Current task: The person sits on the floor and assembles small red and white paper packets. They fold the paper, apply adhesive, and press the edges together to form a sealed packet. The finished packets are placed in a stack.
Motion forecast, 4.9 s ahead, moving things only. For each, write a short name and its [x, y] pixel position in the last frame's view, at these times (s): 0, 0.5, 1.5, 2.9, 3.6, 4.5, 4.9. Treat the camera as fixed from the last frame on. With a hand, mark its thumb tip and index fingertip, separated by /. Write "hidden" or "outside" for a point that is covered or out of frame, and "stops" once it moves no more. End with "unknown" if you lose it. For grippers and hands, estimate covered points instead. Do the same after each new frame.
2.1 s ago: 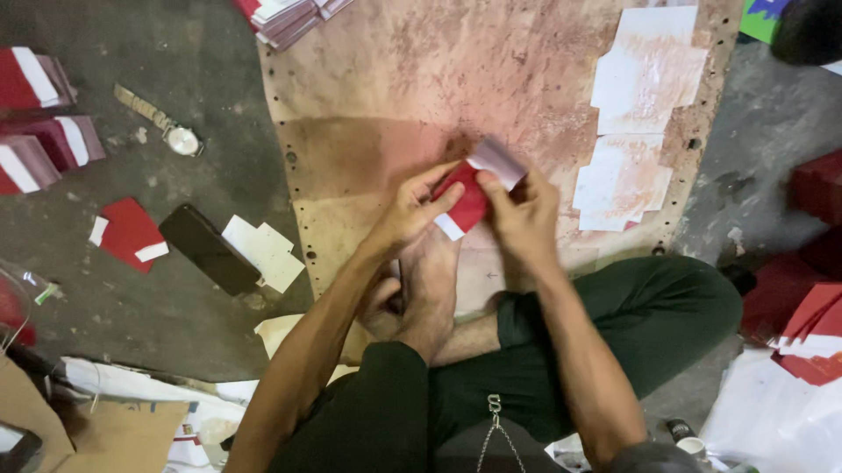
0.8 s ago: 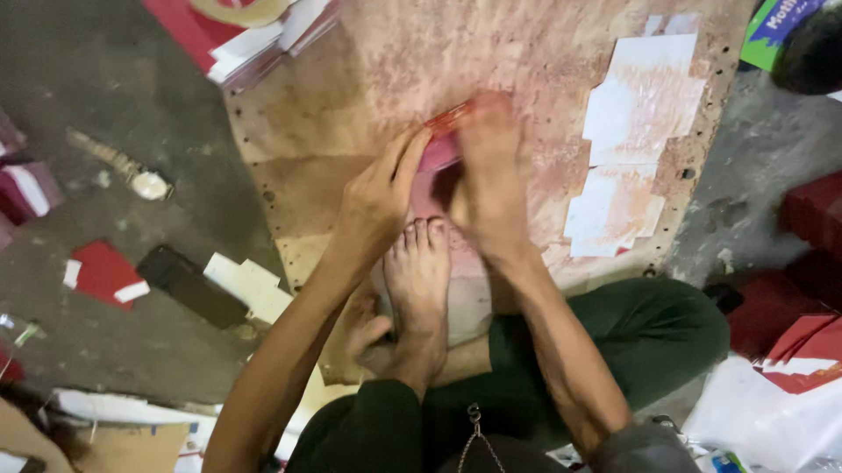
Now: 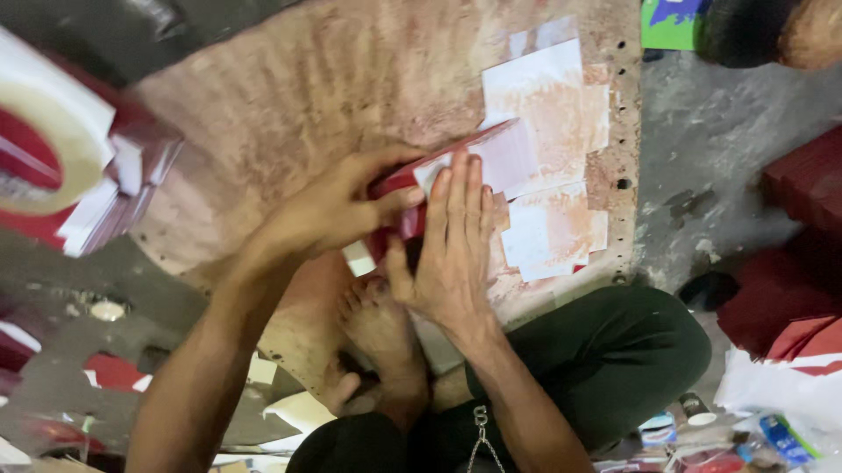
stack of red and white paper packets: [428, 188] [428, 186] [415, 164] [430, 176] [424, 179] [413, 186] [418, 184]
round dark pressing tool with wooden knob: [770, 29] [770, 29] [770, 29] [770, 29] [770, 29] outside outside
left hand: [414, 201]/[425, 167] [381, 205]/[348, 180] [390, 222]/[418, 181] [382, 210]/[373, 177] [394, 182]/[389, 154] [389, 233]/[405, 198] [400, 230]/[410, 199]
right hand: [397, 234]/[445, 168] [401, 211]/[480, 147] [421, 195]/[546, 141] [411, 218]/[417, 212] [414, 213]/[424, 211] [823, 51]/outside [803, 5]/outside

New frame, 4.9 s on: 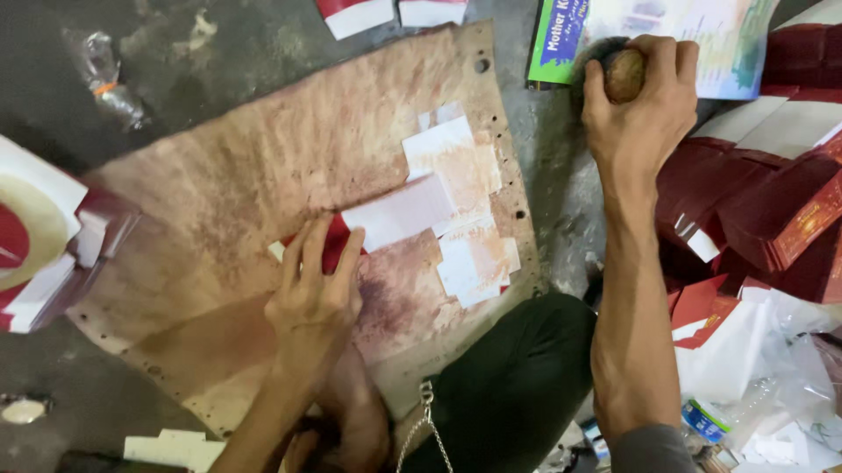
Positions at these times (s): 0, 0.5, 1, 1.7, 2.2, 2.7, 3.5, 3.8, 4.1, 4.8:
stack of red and white paper packets: [362, 226] [369, 239] [372, 238] [348, 238] [352, 224] [343, 240] [355, 240] [362, 242] [351, 240] [345, 238]
round dark pressing tool with wooden knob: [620, 74] [690, 99] [644, 85] [384, 211] [453, 176] [369, 218] [395, 248] [407, 219] [454, 221] [433, 220]
left hand: [351, 267]/[357, 237] [350, 276]/[364, 237] [370, 262]/[346, 219] [359, 255]/[313, 213] [351, 256]/[308, 220] [350, 257]/[315, 213] [354, 265]/[307, 222] [364, 268]/[331, 227] [367, 261]/[324, 222] [341, 253]/[367, 229]
right hand: [594, 81]/[626, 54] [684, 61]/[710, 48] [603, 81]/[636, 76] [378, 229]/[396, 192] [442, 209]/[447, 182] [359, 231]/[380, 194] [389, 264]/[420, 225] [400, 253]/[426, 217] [450, 246]/[458, 213] [432, 226]/[471, 193]

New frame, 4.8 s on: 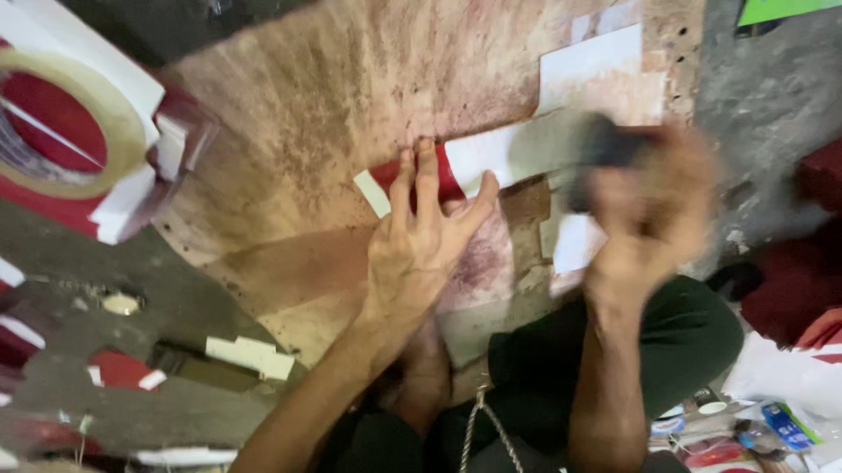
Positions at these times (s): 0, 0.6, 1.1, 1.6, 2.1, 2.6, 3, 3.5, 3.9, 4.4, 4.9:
stack of red and white paper packets: [458, 167] [470, 152] [489, 170] [492, 181] [530, 152] [501, 237] [442, 243] [442, 259] [432, 278] [433, 266] [426, 270]
stack of red and white paper packets: hidden hidden hidden [379, 94] [342, 120] stops
round dark pressing tool with wooden knob: [608, 164] [560, 187] [824, 73] stops
left hand: [450, 185]/[486, 159] [469, 191]/[420, 132] [461, 192]/[454, 166] [409, 131]/[369, 57] [469, 170]/[485, 127] [491, 256]/[477, 209] [433, 276]/[421, 242] [416, 273]/[435, 240] [422, 302]/[427, 269] [432, 304]/[422, 270] [433, 305]/[420, 267]
right hand: [592, 171]/[661, 130] [522, 191]/[580, 163] unknown

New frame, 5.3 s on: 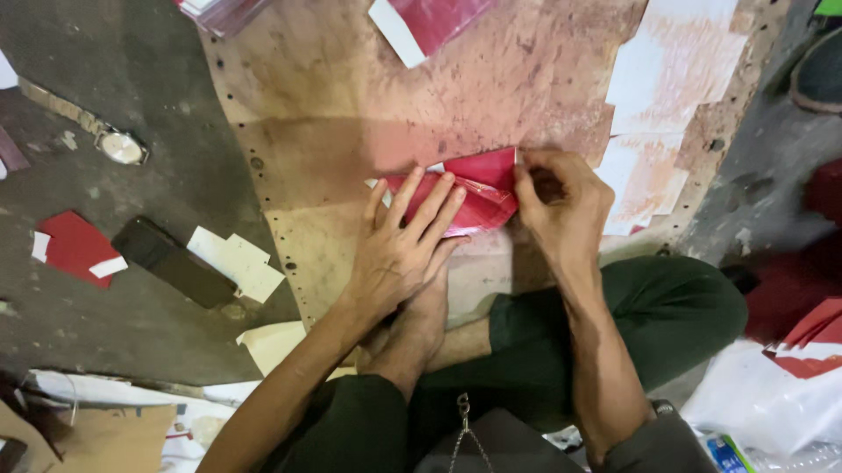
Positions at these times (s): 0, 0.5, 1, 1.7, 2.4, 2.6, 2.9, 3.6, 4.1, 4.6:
left hand: [455, 239]/[456, 186] [460, 240]/[456, 188] [458, 241]/[457, 190] [456, 245]/[453, 192] [450, 240]/[448, 188] [448, 241]/[447, 189] [441, 240]/[447, 192] [427, 226]/[444, 187] [424, 226]/[441, 187] [440, 238]/[442, 191]
right hand: [506, 172]/[520, 152] [496, 176]/[510, 156] [497, 173]/[515, 153] [503, 167]/[513, 148] [485, 177]/[505, 157] [490, 177]/[511, 156] [485, 189]/[514, 157] [473, 176]/[500, 149] [479, 182]/[499, 151] [482, 177]/[499, 154]

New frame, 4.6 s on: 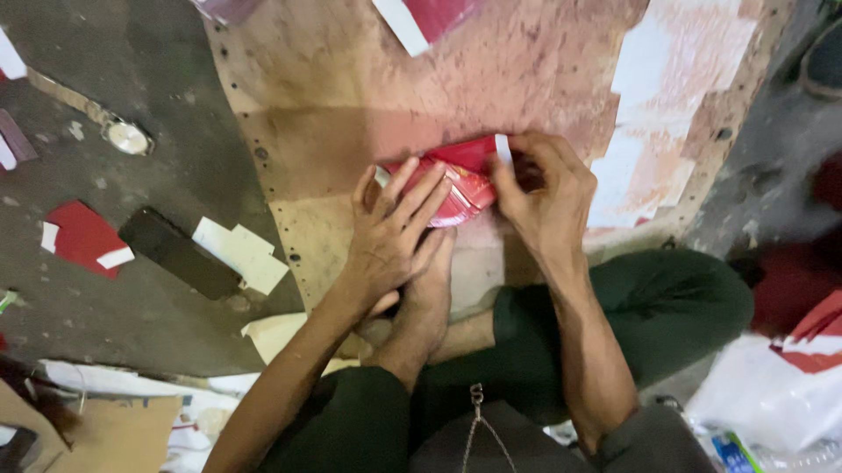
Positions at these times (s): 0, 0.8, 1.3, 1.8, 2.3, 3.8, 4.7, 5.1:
stack of red and white paper packets: [454, 180] [447, 182] [453, 169] [454, 179] [453, 181] [444, 164] [444, 173] [435, 165]
left hand: [443, 229]/[446, 181] [447, 230]/[444, 179] [440, 231]/[442, 181] [443, 230]/[442, 179] [445, 229]/[441, 174] [439, 227]/[435, 170] stops
right hand: [486, 167]/[502, 144] [486, 161]/[500, 147] [485, 165]/[501, 141] [486, 160]/[501, 140] [482, 160]/[499, 141] [462, 170]/[487, 131] [472, 146]/[488, 128] [458, 167]/[476, 132]

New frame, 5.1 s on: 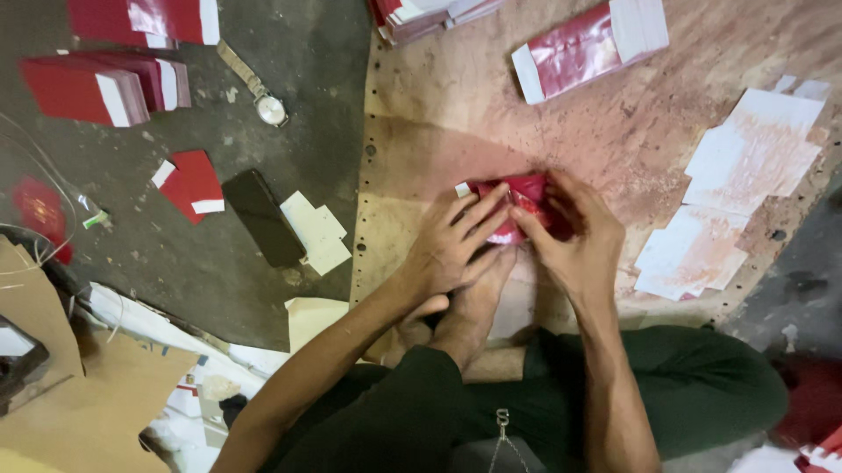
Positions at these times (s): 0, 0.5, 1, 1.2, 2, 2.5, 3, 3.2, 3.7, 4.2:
left hand: [499, 257]/[509, 211] [498, 257]/[504, 208] [503, 258]/[505, 205] [499, 254]/[504, 203] [492, 255]/[501, 211] [496, 258]/[506, 215] [494, 248]/[498, 201] [493, 246]/[495, 197] [496, 251]/[496, 204] [495, 253]/[495, 205]
right hand: [534, 214]/[557, 188] [540, 204]/[556, 185] [546, 203]/[562, 182] [554, 198]/[569, 184] [535, 211]/[555, 186] [534, 220]/[561, 191] [529, 209]/[554, 182] [528, 200]/[545, 181] stops

